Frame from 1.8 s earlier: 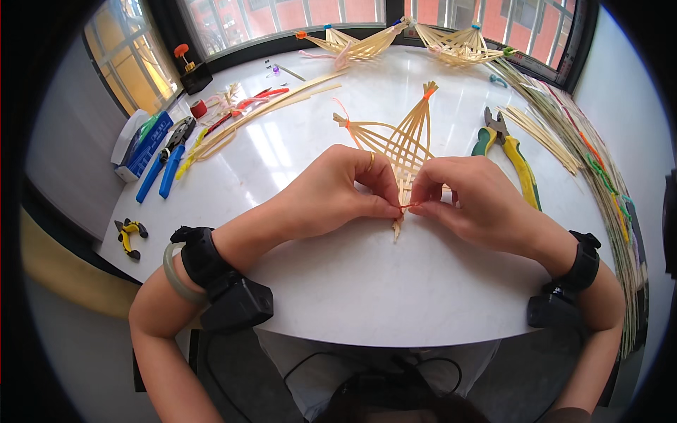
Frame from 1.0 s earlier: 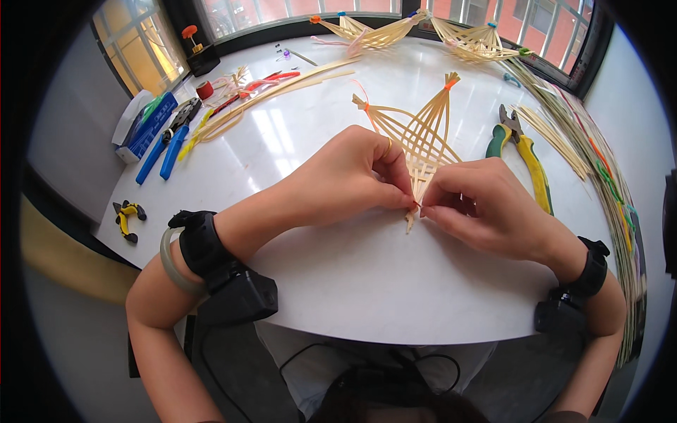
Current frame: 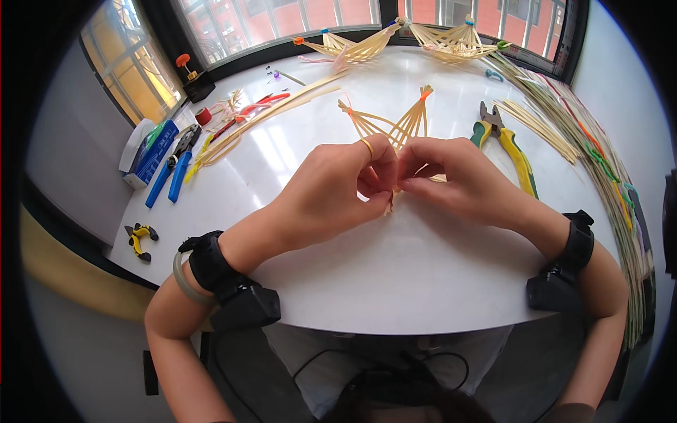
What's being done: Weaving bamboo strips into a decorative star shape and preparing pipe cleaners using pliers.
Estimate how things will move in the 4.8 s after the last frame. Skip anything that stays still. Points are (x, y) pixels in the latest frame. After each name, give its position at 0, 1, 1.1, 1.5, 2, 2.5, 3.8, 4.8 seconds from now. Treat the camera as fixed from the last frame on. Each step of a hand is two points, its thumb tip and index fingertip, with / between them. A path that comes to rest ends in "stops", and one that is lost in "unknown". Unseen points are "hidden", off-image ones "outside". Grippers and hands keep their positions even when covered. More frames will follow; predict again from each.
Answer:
small woven bamboo star: (399, 137) (393, 144) (395, 145) (394, 143) (393, 143) (390, 142) (376, 163) (389, 182)
left hand: (378, 198)/(385, 177) (375, 186)/(386, 179) (373, 187)/(385, 176) (380, 187)/(382, 179) (370, 184)/(372, 174) (361, 187)/(365, 173) (357, 141)/(355, 134) (377, 165)/(379, 162)
right hand: (409, 185)/(401, 176) (400, 189)/(393, 184) (401, 187)/(394, 183) (399, 188)/(392, 181) (412, 193)/(414, 194) (418, 207)/(422, 203) (406, 127)/(405, 132) (398, 157)/(405, 157)

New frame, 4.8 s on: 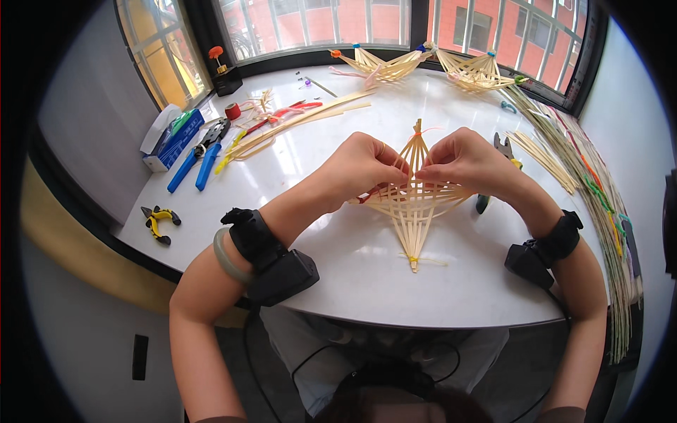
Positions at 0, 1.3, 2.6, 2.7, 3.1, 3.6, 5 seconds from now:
small woven bamboo star: (414, 197) (399, 150) (417, 206) (417, 207) (415, 210) (418, 207) (436, 140)
left hand: (405, 180)/(406, 178) (384, 139)/(383, 140) (399, 176)/(392, 178) (403, 177)/(397, 178) (400, 186)/(394, 182) (400, 186)/(400, 177) (363, 69)/(370, 106)
right hand: (424, 176)/(428, 175) (436, 117)/(426, 130) (427, 178)/(425, 180) (427, 177)/(424, 179) (425, 179)/(425, 183) (418, 185)/(419, 186) (447, 128)/(444, 127)

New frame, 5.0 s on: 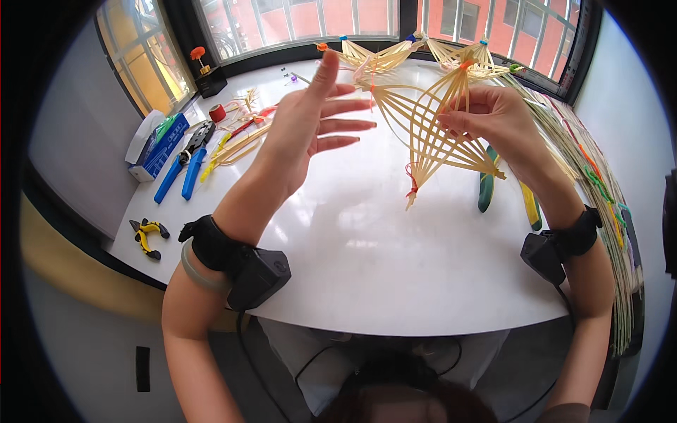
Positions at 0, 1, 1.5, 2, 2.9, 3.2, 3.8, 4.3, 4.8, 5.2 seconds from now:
small woven bamboo star: (432, 132) (391, 102) (408, 145) (414, 147) (416, 139) (401, 145) (423, 91) stops
green and yellow pliers: (506, 169) (506, 169) (506, 169) (506, 169) (506, 169) (506, 169) (506, 169) (506, 169) (508, 152) (500, 144)
left hand: (351, 59)/(360, 99) (393, 131)/(391, 132) (397, 146)/(395, 153) (401, 157)/(395, 156) (398, 150)/(391, 146) (388, 141)/(386, 139) (330, 107)/(334, 116) (334, 124)/(327, 117) (348, 146)/(342, 131) (379, 189)/(373, 155)
right hand: (444, 120)/(441, 120) (428, 125)/(423, 130) (418, 147)/(417, 153) (425, 147)/(429, 155) (428, 163)/(424, 152) (420, 169)/(419, 162) (458, 89)/(467, 99) (495, 125)/(498, 128) (481, 193)/(483, 155) (504, 176)/(487, 142)

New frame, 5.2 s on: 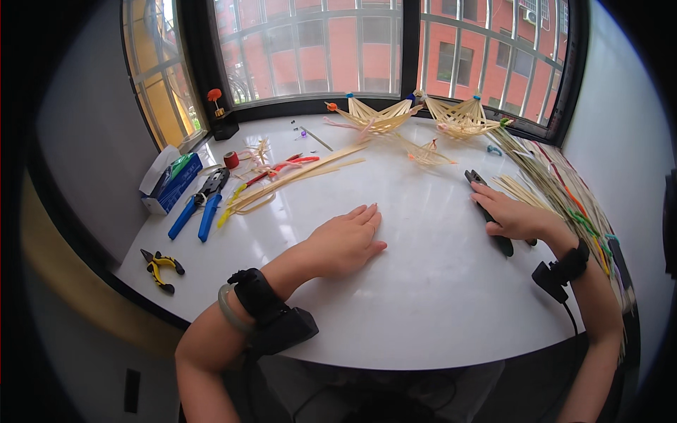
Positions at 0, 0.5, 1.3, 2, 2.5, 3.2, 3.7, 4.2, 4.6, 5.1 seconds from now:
pink pipe cleaner: (257, 159) (257, 159) (325, 153) (403, 152) (389, 147) (421, 171) (443, 166) (516, 147) (403, 191) (396, 172)
flat bamboo strip: (312, 168) (312, 168) (307, 168) (380, 200) (438, 195) (425, 227) stops
left hand: (379, 246)/(375, 214) (402, 257)/(385, 210) (280, 170)/(276, 169) (399, 170)/(395, 170) (370, 151)/(369, 150) (401, 180)/(408, 176) (389, 174)/(393, 179) (387, 151)/(390, 153) (425, 180)/(426, 186) (404, 169)/(406, 179)
right hand: (492, 228)/(477, 198) (440, 225)/(427, 198) (439, 256)/(427, 239) (437, 159)/(441, 147) (433, 177)/(430, 174) (442, 185)/(445, 203) (508, 174)/(511, 188) (532, 162)/(524, 176) (474, 171)/(464, 191) (488, 135)/(478, 128)

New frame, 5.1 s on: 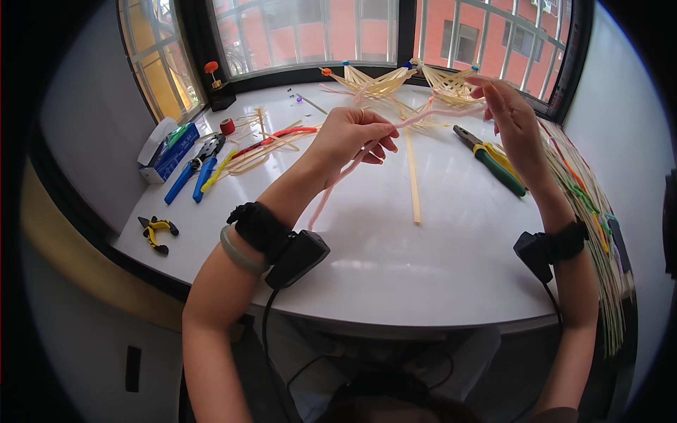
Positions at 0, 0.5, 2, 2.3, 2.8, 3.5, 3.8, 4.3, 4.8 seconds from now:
pink pipe cleaner: (387, 133) (402, 158) (412, 168) (406, 166) (406, 174) (404, 155) (401, 158) (418, 133) (404, 114)
left hand: (391, 124)/(394, 134) (408, 142)/(411, 152) (419, 171)/(420, 183) (414, 165)/(416, 177) (412, 170)/(414, 184) (395, 160)/(396, 170) (394, 160)/(392, 172) (372, 131)/(360, 131) (400, 118)/(402, 121)
right hand: (476, 91)/(467, 87) (419, 153)/(418, 163) (441, 127)/(433, 137) (441, 129)/(432, 134) (447, 123)/(437, 132) (447, 142)/(438, 136) (444, 155)/(437, 145) (460, 138)/(459, 138) (432, 151)/(424, 157)

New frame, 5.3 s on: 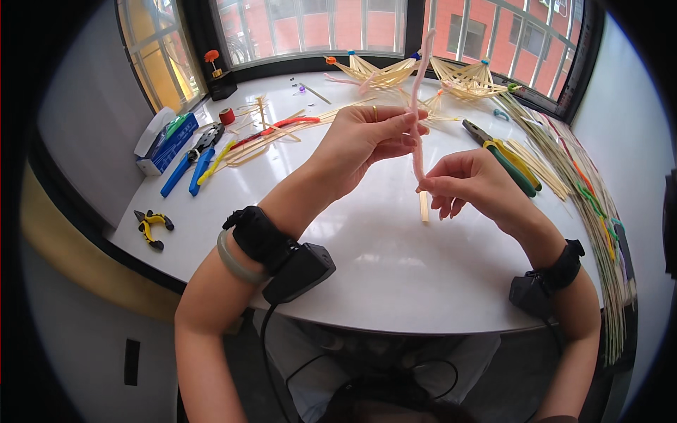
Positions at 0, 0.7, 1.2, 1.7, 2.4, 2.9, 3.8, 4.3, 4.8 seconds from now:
green and yellow pliers: (494, 148) (494, 148) (494, 148) (494, 148) (494, 148) (494, 147) (449, 103) (509, 117) (451, 169)
pink pipe cleaner: (416, 118) (431, 128) (429, 160) (421, 159) (411, 154) (389, 142) (458, 176) (399, 110) (390, 102)
left hand: (413, 113)/(422, 116) (425, 128)/(433, 138) (422, 118)/(434, 122) (413, 117)/(421, 121) (402, 117)/(413, 128) (402, 119)/(405, 135) (457, 180)/(460, 181) (402, 101)/(402, 104) (405, 100)/(398, 103)
right hand: (431, 178)/(425, 187) (452, 154)/(440, 130) (437, 158)/(436, 150) (430, 168)/(408, 163) (418, 176)/(413, 211) (499, 170)/(518, 167) (484, 164)/(462, 149) (519, 184)/(499, 154) (492, 238)/(434, 206)

